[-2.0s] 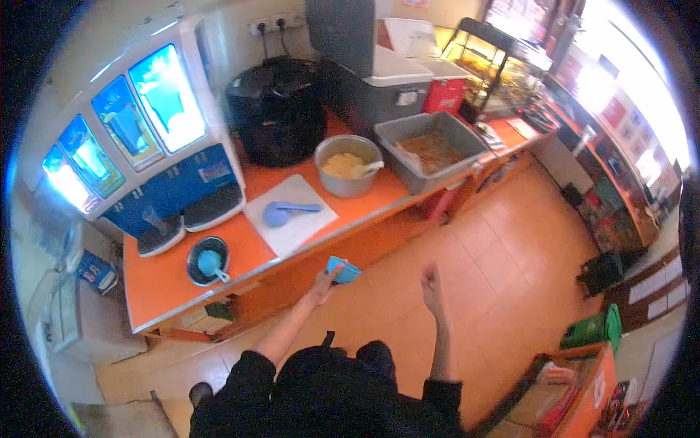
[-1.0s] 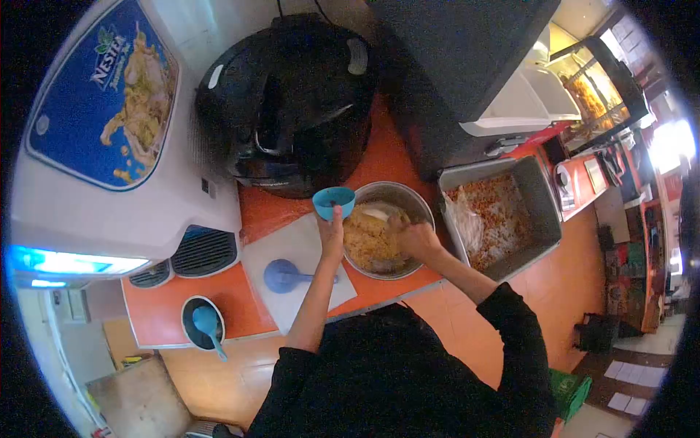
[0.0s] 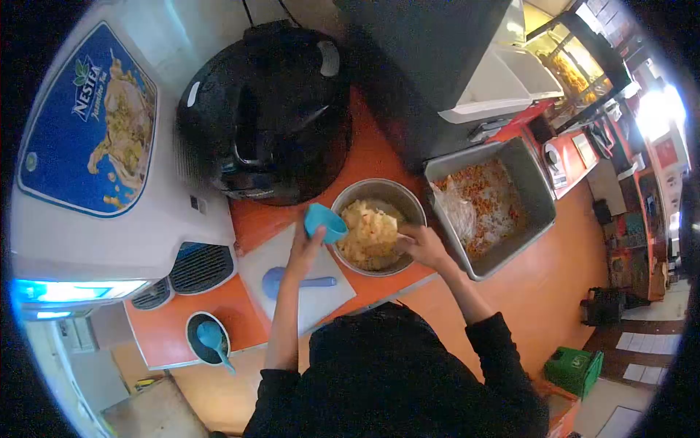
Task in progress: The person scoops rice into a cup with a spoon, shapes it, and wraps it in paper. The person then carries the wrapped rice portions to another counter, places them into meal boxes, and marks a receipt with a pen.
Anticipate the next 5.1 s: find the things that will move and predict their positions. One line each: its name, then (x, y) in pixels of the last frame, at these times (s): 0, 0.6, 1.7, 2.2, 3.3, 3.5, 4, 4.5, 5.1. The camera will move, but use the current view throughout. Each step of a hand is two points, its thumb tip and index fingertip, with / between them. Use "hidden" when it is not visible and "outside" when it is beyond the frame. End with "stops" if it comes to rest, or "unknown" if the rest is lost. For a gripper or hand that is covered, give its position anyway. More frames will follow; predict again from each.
small teal plastic cup: (325, 223) (360, 219) (336, 205) (362, 228) (359, 226) (360, 226) (357, 228) (351, 229) (353, 222)
white rice spoon: (385, 231) (396, 214) (362, 242) (394, 226) (369, 229) (370, 231) (386, 215) (367, 227) (368, 225)
molded yellow rice portion: hidden (369, 216) (342, 204) (372, 217) (362, 222) (363, 222) (360, 226) (354, 226) (353, 217)
left hand: (324, 227)/(310, 208) (362, 217)/(354, 209) (331, 210)/(321, 191) (364, 223)/(351, 207) (349, 225)/(351, 209) (352, 224)/(352, 206) (347, 226)/(344, 212) (348, 232)/(340, 215) (349, 229)/(339, 209)
right hand: (400, 238)/(400, 234) (420, 235)/(413, 219) (377, 243)/(374, 242) (406, 240)/(407, 236) (382, 236)/(382, 253) (384, 237)/(387, 254) (398, 227)/(392, 238) (382, 234)/(394, 258) (385, 231)/(393, 252)

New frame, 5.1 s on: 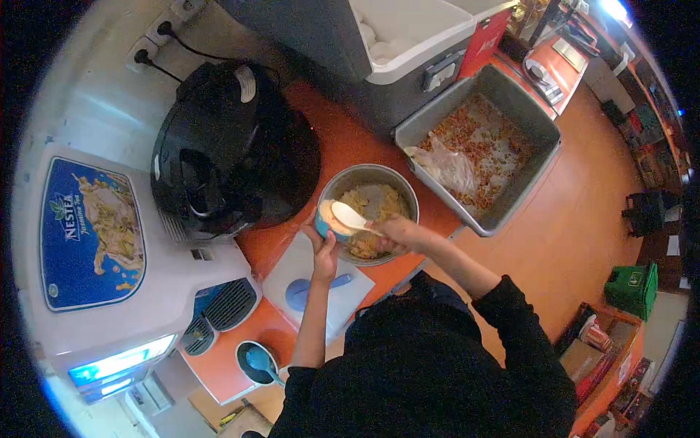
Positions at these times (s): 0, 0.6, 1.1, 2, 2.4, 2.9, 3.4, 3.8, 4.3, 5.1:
small teal plastic cup: (334, 221) (328, 212) (334, 224) (311, 277) (307, 289) (305, 289) (300, 251) (306, 236) (316, 240) (316, 240)
white rice spoon: (352, 218) (368, 217) (379, 219) stops
periwinkle plastic rice paddle: (304, 292) (304, 292) (304, 292) (275, 332) (268, 328) stops
molded yellow rice portion: (334, 216) (329, 207) (328, 220) (306, 279) (308, 284) (309, 289) stops
left hand: (329, 231)/(318, 213) (323, 221)/(308, 206) (335, 249)/(307, 226) (292, 336)/(282, 333) (313, 329)/(297, 323) (339, 334)/(322, 320) (305, 326)/(295, 313) (292, 320)/(276, 312) (339, 333)/(324, 323) (316, 337)/(311, 328)
right hand: (366, 220)/(381, 237) (383, 225)/(388, 244) (355, 211)/(350, 215) (301, 264)/(296, 286) (305, 308)/(291, 292) (300, 309)/(288, 292) (288, 263)/(295, 241) (304, 258)/(303, 235) (345, 312)/(341, 303) (345, 301)/(338, 300)

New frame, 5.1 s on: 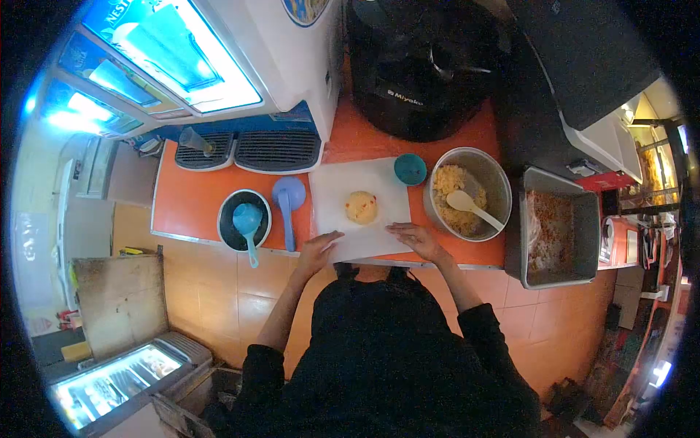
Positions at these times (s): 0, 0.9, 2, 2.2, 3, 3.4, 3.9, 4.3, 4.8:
left hand: (335, 246)/(340, 235) (318, 211)/(323, 222) (315, 235)/(318, 238) (331, 206)/(334, 201) (370, 211)/(372, 207) (365, 234)/(369, 216) (344, 230)/(345, 220) (344, 214)/(347, 203) (356, 239)/(352, 220)
right hand: (397, 238)/(389, 232) (397, 204)/(400, 208) (368, 239)/(361, 217) (368, 239)/(361, 217) (373, 240)/(366, 222) (375, 241)/(369, 228) (386, 233)/(384, 227) (380, 208)/(379, 195) (379, 235)/(381, 219)

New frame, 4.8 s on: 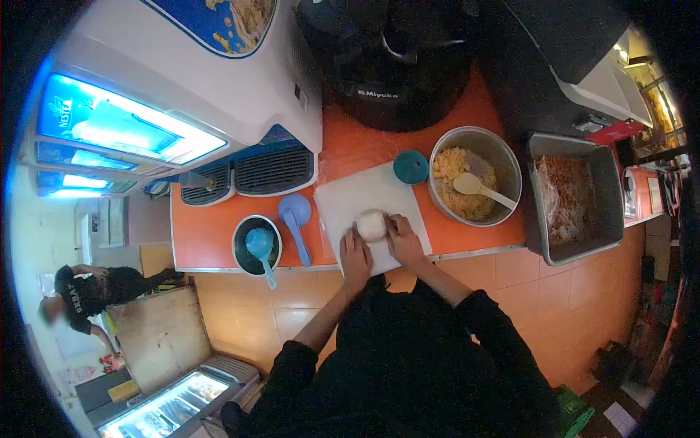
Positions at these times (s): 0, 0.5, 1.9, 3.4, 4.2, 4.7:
white rice spoon: (477, 187) (477, 187) (487, 168) (449, 174) stops
white wrapping paper sheet: (372, 226) (362, 226) (351, 153) stops
left hand: (367, 244)/(358, 226) (369, 224)/(362, 213) (426, 184)/(407, 161) (487, 348)/(526, 299) (497, 353)/(547, 305) (472, 377)/(516, 300)
right hand: (389, 236)/(387, 220) (384, 232)/(372, 215) (495, 175)/(496, 160) (465, 193)/(464, 175) stops

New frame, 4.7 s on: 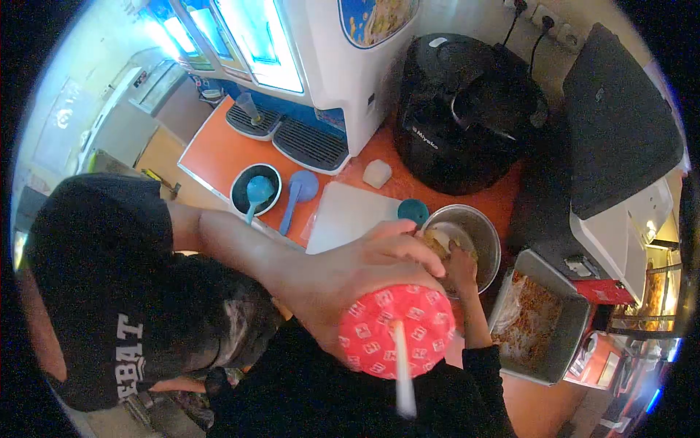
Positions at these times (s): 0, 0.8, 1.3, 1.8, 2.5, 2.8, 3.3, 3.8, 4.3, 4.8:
white rice spoon: (440, 240) (444, 243) (444, 242) (451, 244) (474, 246) (476, 248) (480, 251) (484, 255) (476, 254) (440, 265)
left hand: (365, 360)/(434, 303) (386, 269)/(372, 234) (389, 286)/(392, 257) (333, 321)/(337, 321) (395, 250)/(393, 246) (426, 268)/(428, 273) (414, 269)/(424, 267) (412, 270)/(419, 267) (403, 276)/(414, 260) (416, 276)/(427, 257)
right hand: (445, 257)/(450, 245) (450, 260)/(452, 246) (448, 260)/(452, 243) (459, 258)/(462, 250) (469, 260)/(473, 259) (440, 260)/(451, 248) (453, 284)/(454, 281) (468, 275)/(482, 268) (468, 281)/(478, 276) (437, 277)/(438, 278)

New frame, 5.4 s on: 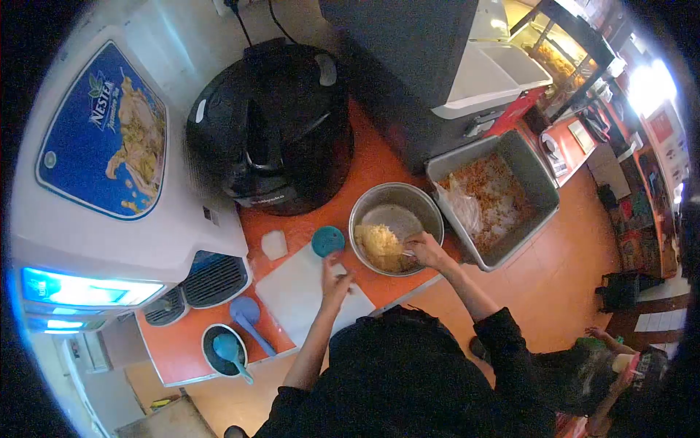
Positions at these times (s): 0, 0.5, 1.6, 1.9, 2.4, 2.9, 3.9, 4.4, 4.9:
small teal plastic cup: (328, 242) (316, 241) (380, 224) (374, 212) (366, 207) (369, 209) (370, 209) (371, 209) (356, 212)
white rice spoon: (398, 250) (399, 243) (414, 225) (405, 211) (377, 233) (381, 251) (413, 251) (383, 251) (402, 241)
left hand: (357, 273)/(338, 254) (334, 249)/(305, 228) (386, 232)/(377, 213) (386, 231)/(368, 198) (379, 215)/(359, 191) (382, 217)/(361, 192) (384, 218)/(360, 194) (383, 219)/(361, 194) (346, 214)/(339, 197)
right hand: (406, 245)/(401, 246) (418, 247)/(417, 250) (437, 246)/(437, 233) (417, 226)/(421, 219) (389, 251)/(392, 246) (397, 256)/(400, 252) (421, 238)/(425, 235) (387, 252)/(392, 254) (418, 245)/(418, 246)

